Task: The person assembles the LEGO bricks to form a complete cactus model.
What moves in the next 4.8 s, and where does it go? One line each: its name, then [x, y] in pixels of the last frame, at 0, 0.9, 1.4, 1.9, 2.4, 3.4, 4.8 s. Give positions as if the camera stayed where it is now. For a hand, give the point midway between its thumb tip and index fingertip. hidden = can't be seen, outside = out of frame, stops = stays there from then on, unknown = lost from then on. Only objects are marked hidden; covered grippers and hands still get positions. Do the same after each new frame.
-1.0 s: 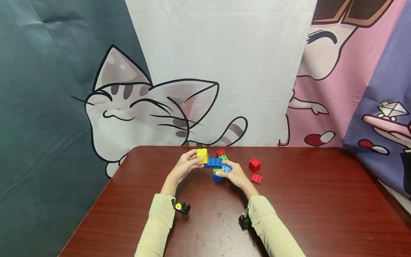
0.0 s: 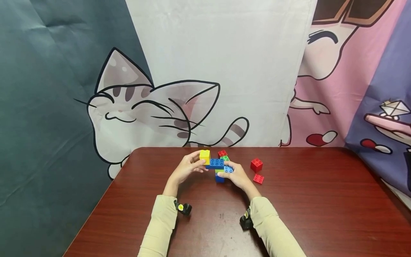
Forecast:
left hand: [206, 156] [206, 158] [207, 158] [206, 158] [207, 159] [211, 160] [215, 161]

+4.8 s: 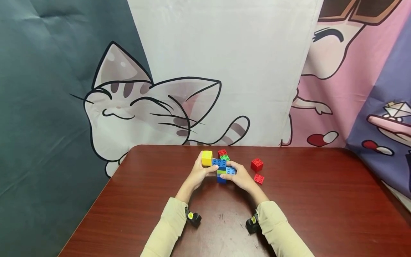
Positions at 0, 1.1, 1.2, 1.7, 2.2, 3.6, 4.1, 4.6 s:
flat red LEGO brick: [259, 179] hidden hidden [259, 178] [258, 177] [242, 166] [236, 168] [236, 168]
right hand: [222, 170] [252, 173] [253, 173] [254, 178] [255, 176] [239, 165] [236, 167] [234, 165]

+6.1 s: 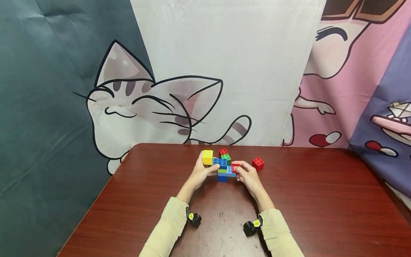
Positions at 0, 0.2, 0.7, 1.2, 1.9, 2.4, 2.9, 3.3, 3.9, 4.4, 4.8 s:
right hand: [233, 166] [233, 166] [233, 167] [233, 167] [233, 168] [233, 167] [234, 167] [240, 163] [252, 159] [262, 160] [261, 160]

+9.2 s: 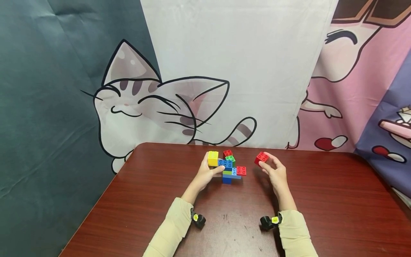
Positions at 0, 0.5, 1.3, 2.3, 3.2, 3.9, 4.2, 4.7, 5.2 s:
tall red LEGO brick: [261, 159] [259, 160] [255, 162] [251, 165] [249, 165] stops
right hand: [262, 158] [260, 158] [255, 161] [251, 162] [248, 164] stops

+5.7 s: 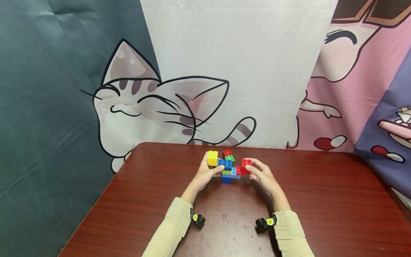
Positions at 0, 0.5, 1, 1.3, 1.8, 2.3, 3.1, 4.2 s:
right hand: [246, 164] [245, 164] [246, 165] [247, 164] [249, 157] [242, 153] [235, 157] [230, 158]

